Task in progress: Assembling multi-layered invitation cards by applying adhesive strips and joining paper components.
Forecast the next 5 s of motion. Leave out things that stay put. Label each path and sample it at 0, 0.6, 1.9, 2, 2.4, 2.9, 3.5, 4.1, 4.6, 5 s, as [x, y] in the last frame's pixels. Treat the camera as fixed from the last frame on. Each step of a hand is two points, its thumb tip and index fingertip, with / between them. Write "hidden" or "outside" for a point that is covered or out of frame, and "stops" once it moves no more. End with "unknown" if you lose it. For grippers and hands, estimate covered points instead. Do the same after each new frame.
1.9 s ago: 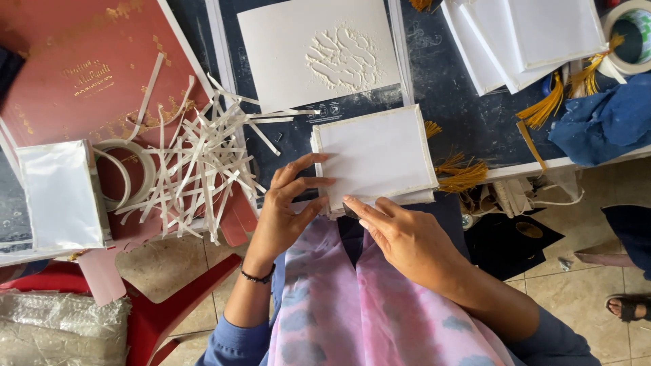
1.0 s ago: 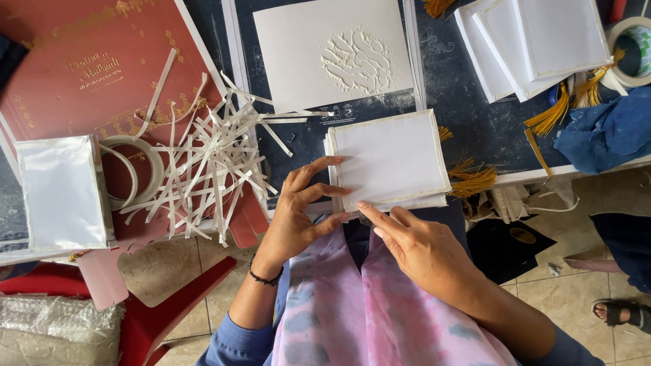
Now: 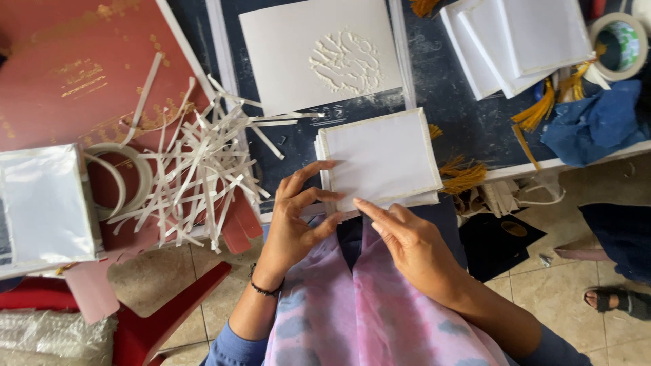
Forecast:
pink utility knife: hidden [577, 211] [497, 149] [491, 144] stops
white tape backing strip: hidden [513, 180] [484, 111] stops
left hand: [346, 216]/[343, 198] [345, 216]/[342, 204] [307, 187]/[309, 176] [305, 189]/[309, 178] [300, 186]/[304, 179] [298, 188]/[305, 181] [314, 196]/[324, 181] [323, 199]/[343, 196] [324, 201]/[344, 200] [324, 201]/[344, 203]
right hand: [378, 224]/[355, 202] [575, 205]/[571, 176] [409, 92]/[399, 74] [391, 85]/[376, 69] [359, 70]/[324, 57] [368, 71]/[332, 74] [401, 212]/[374, 191] [384, 228]/[353, 206] [372, 231]/[346, 211] [381, 232]/[360, 209]

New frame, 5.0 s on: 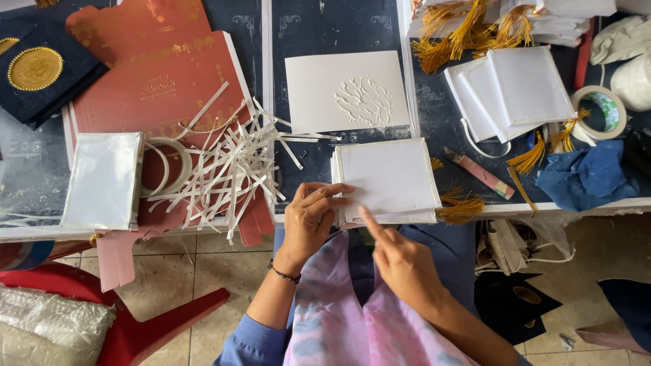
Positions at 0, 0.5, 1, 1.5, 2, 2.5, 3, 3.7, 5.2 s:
right hand: [382, 243]/[364, 214] [408, 241]/[400, 210] [429, 238]/[420, 207] [472, 165]/[465, 139] [392, 132]/[390, 110] [431, 105]/[405, 120] [459, 217]/[445, 196] [406, 236]/[393, 209] [382, 231]/[347, 211]

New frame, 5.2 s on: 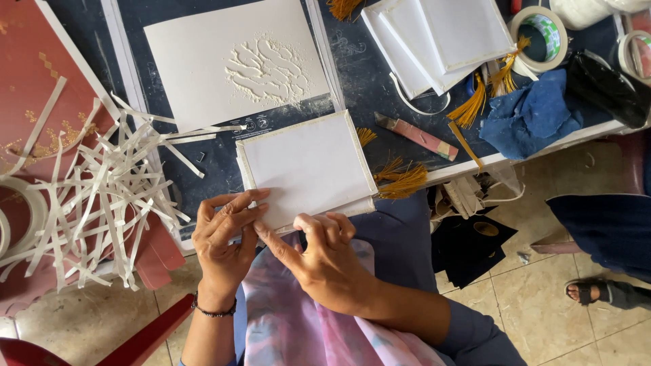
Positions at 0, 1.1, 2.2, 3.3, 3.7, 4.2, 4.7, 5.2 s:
thin roll of double-sided tape: hidden hidden hidden hidden [424, 274] [408, 278] [426, 280] [405, 240]
left hand: [251, 210]/[264, 211] [236, 214]/[255, 201] [273, 231]/[259, 217] [250, 228]/[246, 213] [395, 281]/[394, 255] [367, 289]/[361, 260] [354, 267]/[357, 263] [257, 255]/[252, 255]
right hand: [311, 237]/[258, 228] [377, 176]/[372, 166] [380, 185]/[374, 179] unknown

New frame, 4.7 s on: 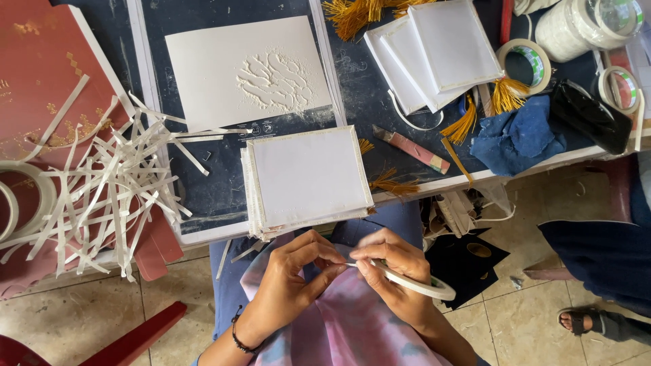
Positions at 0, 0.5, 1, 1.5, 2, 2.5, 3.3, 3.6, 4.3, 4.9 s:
thin roll of double-sided tape: [412, 281] [404, 238] [358, 217] [356, 216] [379, 236] [440, 220] [424, 233] [435, 243] [424, 248] [545, 168]
left hand: [344, 267]/[347, 263] [251, 250]/[247, 250] [226, 240]/[230, 236] [233, 245]/[247, 234] [234, 230]/[254, 236] [236, 222]/[258, 231] [359, 208]/[361, 207] [368, 200]/[354, 204] [362, 204]/[355, 205] [338, 184]/[340, 179]
right hand: [361, 260]/[353, 259] [324, 221]/[331, 234] [275, 211]/[290, 220] [274, 210]/[287, 221] [310, 203]/[324, 214] [368, 194]/[386, 204] [372, 190]/[384, 202] [389, 188]/[384, 184] [386, 213]/[392, 223] [506, 145]/[478, 135]

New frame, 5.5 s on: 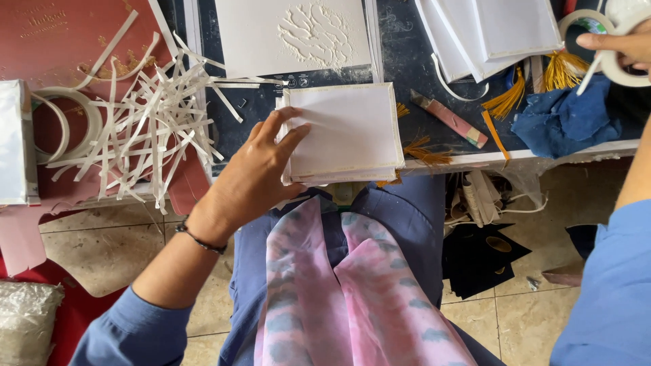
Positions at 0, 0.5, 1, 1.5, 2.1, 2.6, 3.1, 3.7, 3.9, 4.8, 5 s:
stack of white cards with gold tassels: [341, 133] [341, 133] [340, 134] [334, 149] [304, 216] [335, 154] [337, 138] [332, 139] [331, 134] stops
thin roll of double-sided tape: [633, 53] [609, 60] [588, 67] stops
pink utility knife: [450, 119] [450, 119] [450, 119] [450, 119] [450, 119] [450, 119] [450, 119] [450, 119] [449, 118] [316, 202] [313, 203]
left hand: [299, 190]/[307, 127] [255, 214]/[268, 210] [328, 204]/[329, 188] [318, 187]/[297, 187] [293, 232]/[287, 203] [341, 139]/[320, 122] [291, 136]/[281, 101] [306, 204]/[293, 156] [302, 191]/[289, 159] [284, 189]/[282, 181] [286, 188]/[282, 180]
right hand: [576, 38]/[597, 56] [481, 71]/[485, 55] [352, 97]/[359, 86] [363, 121]/[374, 128] [374, 183]/[370, 144] [384, 152]/[384, 138] [377, 137]/[382, 126] [428, 115]/[423, 111] [437, 122]/[444, 96] [322, 207]/[301, 180] [317, 211]/[300, 181]

